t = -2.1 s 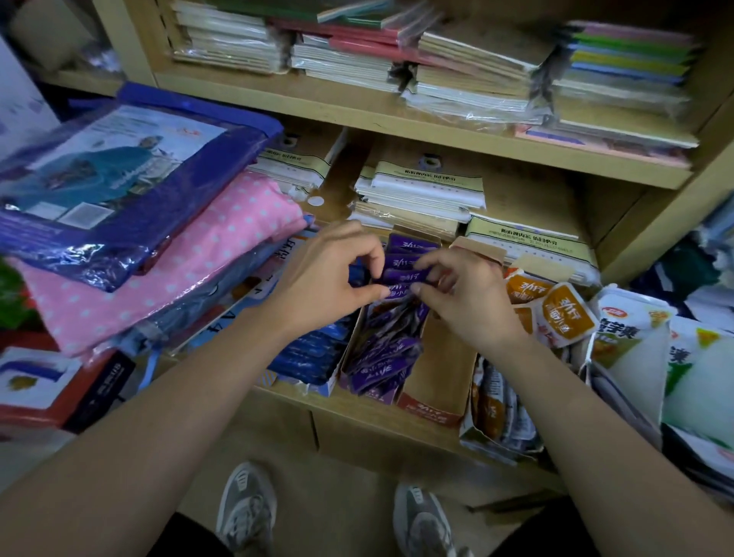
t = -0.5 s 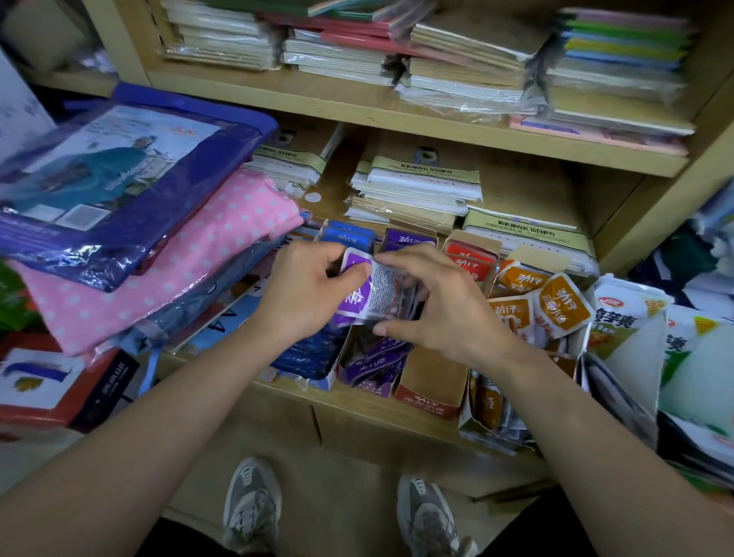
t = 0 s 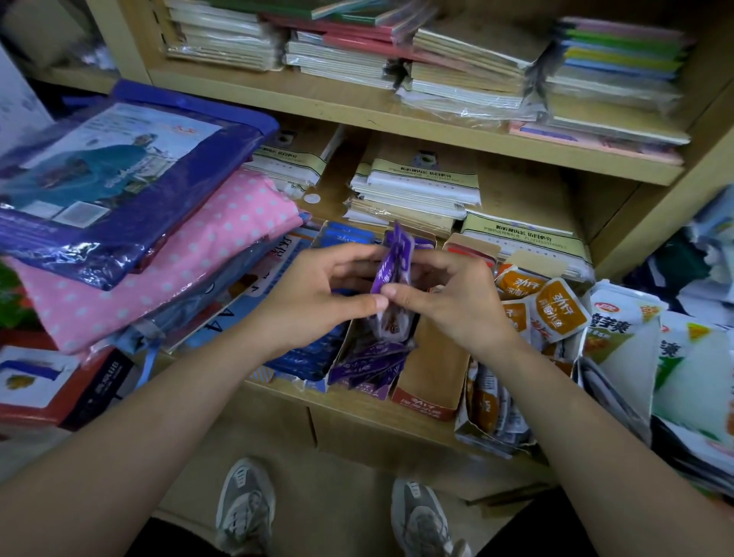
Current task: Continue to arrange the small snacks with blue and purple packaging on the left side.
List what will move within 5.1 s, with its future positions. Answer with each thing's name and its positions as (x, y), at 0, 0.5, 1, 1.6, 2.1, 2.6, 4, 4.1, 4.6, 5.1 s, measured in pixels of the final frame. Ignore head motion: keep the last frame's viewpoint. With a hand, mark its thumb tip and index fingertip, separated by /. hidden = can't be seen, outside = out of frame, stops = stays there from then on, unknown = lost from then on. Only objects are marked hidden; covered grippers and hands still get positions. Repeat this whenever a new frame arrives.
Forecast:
purple and white snack packet: (398, 287) (441, 266) (413, 278) (462, 237) (410, 275) (416, 271) (417, 279) (410, 282) (411, 280) (401, 285)
purple and white snack packet: (387, 281) (363, 271) (379, 292) (389, 285) (369, 257) (379, 265) (382, 269) (380, 266) (384, 263) hidden
left hand: (384, 304)/(392, 256) (343, 245)/(346, 228) (374, 249)/(393, 233) (363, 258)/(359, 261) (359, 226)/(369, 215) (380, 237)/(392, 221) (388, 248)/(399, 238) (378, 242)/(388, 232) (369, 258)/(383, 245) (361, 289)/(380, 237)
right hand: (386, 288)/(391, 256) (446, 248)/(446, 246) (422, 264)/(432, 251) (484, 233)/(478, 218) (422, 266)/(425, 257) (430, 262)/(440, 247) (432, 274)/(438, 258) (422, 276)/(432, 258) (426, 271)/(435, 241) (413, 276)/(429, 243)

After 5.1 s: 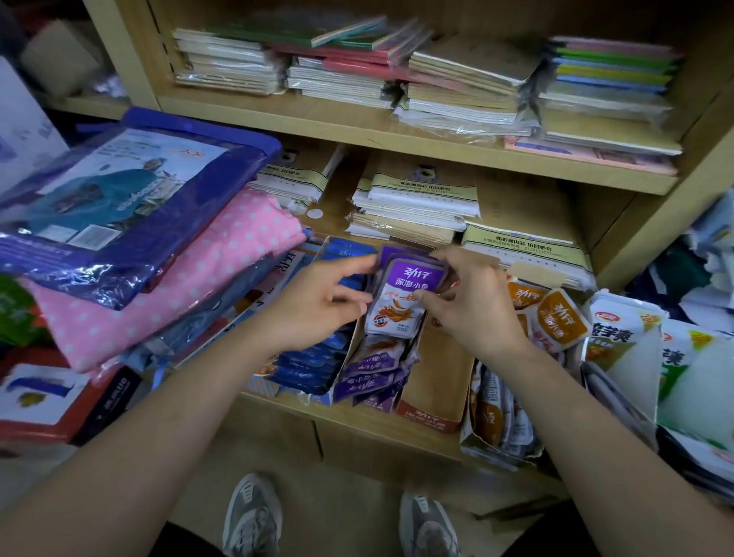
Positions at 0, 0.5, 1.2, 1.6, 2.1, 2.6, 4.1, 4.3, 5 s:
purple and white snack packet: (403, 299) (392, 321) (388, 313) (391, 314) (382, 318) (386, 317) hidden hidden hidden
purple and white snack packet: hidden hidden hidden hidden (421, 319) (423, 323) (397, 314) (397, 311) hidden
small bunch of purple snack packets: (369, 377) (369, 377) (369, 377) (369, 377) (369, 377) (369, 377) (369, 377) (386, 373) (385, 346)
left hand: (363, 303)/(381, 252) (371, 285)/(381, 266) (372, 289)/(381, 278) (386, 285)/(386, 278) (374, 285)/(377, 280) (377, 281)/(380, 273) (394, 343)/(380, 319) (417, 402)/(392, 345) (379, 312)/(387, 294)
right hand: (414, 289)/(429, 257) (405, 317)/(409, 270) (428, 277)/(425, 277) (446, 303)/(429, 283) (436, 306)/(427, 300) (430, 316)/(439, 317) (412, 299)/(418, 281) (412, 299)/(415, 286) (418, 301)/(421, 291)

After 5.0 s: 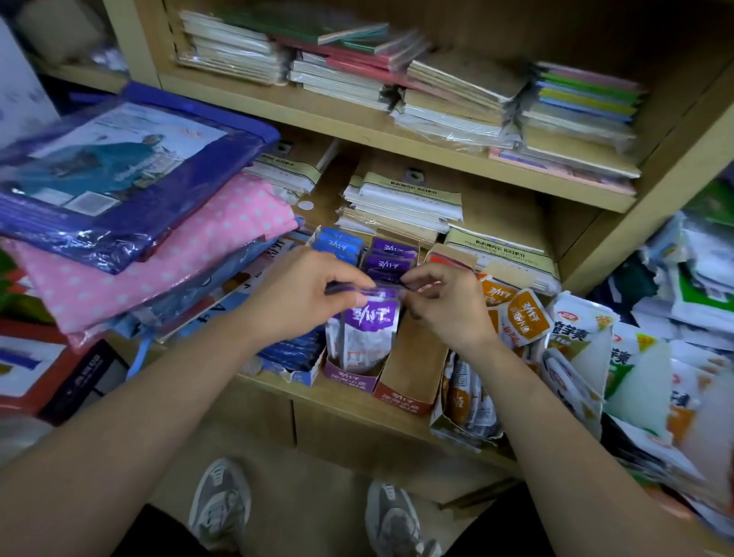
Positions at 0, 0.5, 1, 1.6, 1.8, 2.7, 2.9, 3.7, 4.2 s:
small bunch of purple snack packets: (367, 331) (363, 338) (358, 349) (376, 355) (386, 356) (380, 349) (380, 350) (376, 347) (372, 345)
left hand: (364, 297)/(373, 281) (328, 306)/(338, 289) (318, 337)/(325, 331) (337, 287)/(345, 286) (348, 289)/(356, 290) (368, 330)/(376, 302) (361, 300)/(367, 295) (372, 316)/(377, 315) (356, 332)/(366, 310)
right hand: (401, 292)/(405, 282) (377, 337)/(383, 288) (404, 367)/(393, 361) (398, 344)/(399, 351) (410, 340)/(414, 331) (380, 345)/(399, 320) (385, 348)/(398, 301) (381, 329)/(415, 301) (372, 335)/(394, 320)

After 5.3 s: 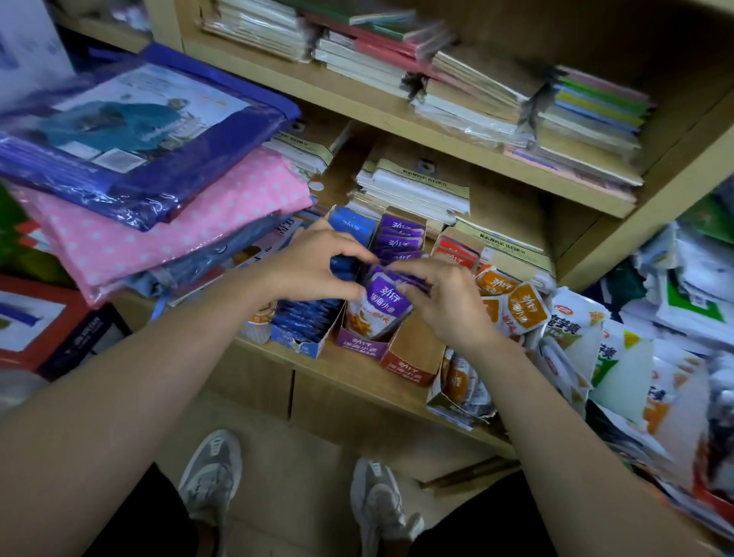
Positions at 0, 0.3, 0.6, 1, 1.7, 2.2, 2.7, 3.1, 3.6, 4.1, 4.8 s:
left hand: (368, 287)/(377, 260) (375, 283)/(360, 274) (373, 281)/(369, 247) (363, 259)/(370, 256) (371, 281)/(382, 237) (369, 290)/(375, 278) (374, 290)/(380, 282) (376, 285)/(389, 246) (374, 246)/(378, 235) (375, 243)/(378, 242) (376, 237)/(382, 223)
right hand: (398, 285)/(391, 258) (401, 294)/(416, 265) (405, 280)/(423, 250) (409, 279)/(416, 270) (412, 270)/(418, 248) (411, 266)/(417, 268) (410, 285)/(408, 278) (420, 270)/(420, 240) (417, 251)/(416, 235) (419, 246)/(413, 232) (436, 227)/(430, 211)

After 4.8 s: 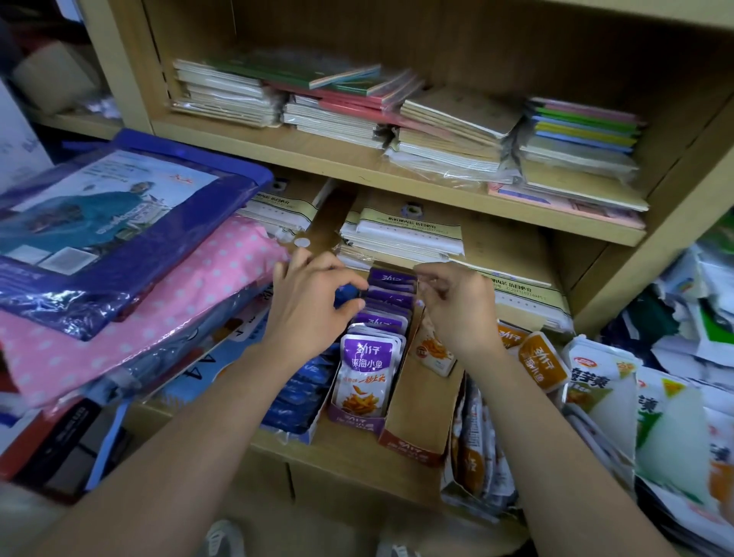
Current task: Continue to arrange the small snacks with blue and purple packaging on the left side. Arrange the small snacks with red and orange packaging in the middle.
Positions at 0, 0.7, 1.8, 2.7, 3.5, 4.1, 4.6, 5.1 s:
small bunch of purple snack packets: (365, 376) (365, 376) (368, 374) (353, 426) stops
red and white snack packet: (435, 347) (435, 347) (435, 347) (435, 347) (435, 347) (432, 355) (430, 368) (426, 398)
left hand: (361, 299)/(365, 284) (358, 307)/(368, 273) (357, 341)/(372, 321) (278, 426)/(281, 412) (401, 428)/(412, 394) (404, 477)/(411, 471) (408, 483)/(414, 476) (410, 482)/(415, 473)
right hand: (426, 281)/(417, 264) (399, 311)/(411, 271) (401, 350)/(404, 323) (353, 440)/(344, 433) (478, 333)/(475, 315) (451, 317)/(455, 315) (447, 327)/(440, 307) (468, 324)/(463, 289)

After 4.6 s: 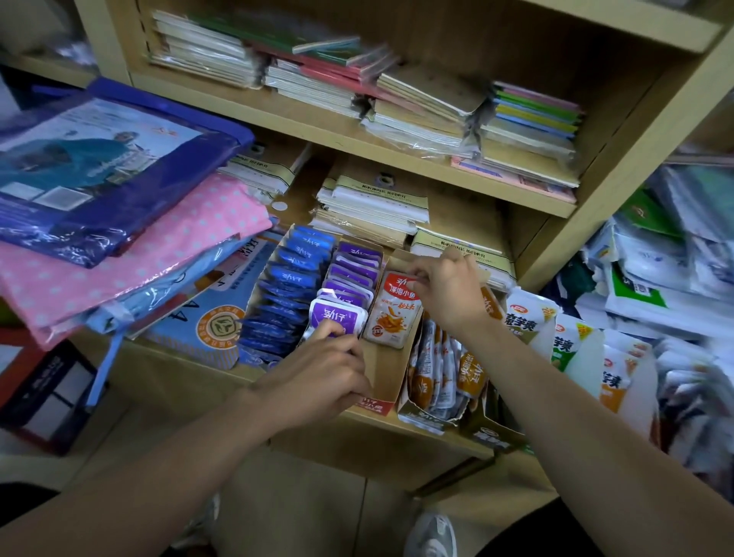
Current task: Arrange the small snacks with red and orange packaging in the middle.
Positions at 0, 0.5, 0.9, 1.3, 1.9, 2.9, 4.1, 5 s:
red and white snack packet: (393, 311) (389, 334) (389, 334) (397, 343) (392, 334) (377, 374) (398, 311) (400, 309)
left hand: (371, 400)/(376, 396) (373, 399)/(377, 394) (379, 315)/(386, 290) (386, 374)/(373, 365) (383, 339)/(370, 317) (372, 376)/(361, 348) (399, 289)/(411, 259) (397, 270)/(402, 256)
right hand: (409, 279)/(404, 263) (427, 277)/(424, 246) (401, 382)/(396, 356) (383, 476)/(370, 415) (381, 494)/(373, 428) (381, 486)/(375, 425) (376, 461)/(371, 406) (379, 461)/(374, 407)

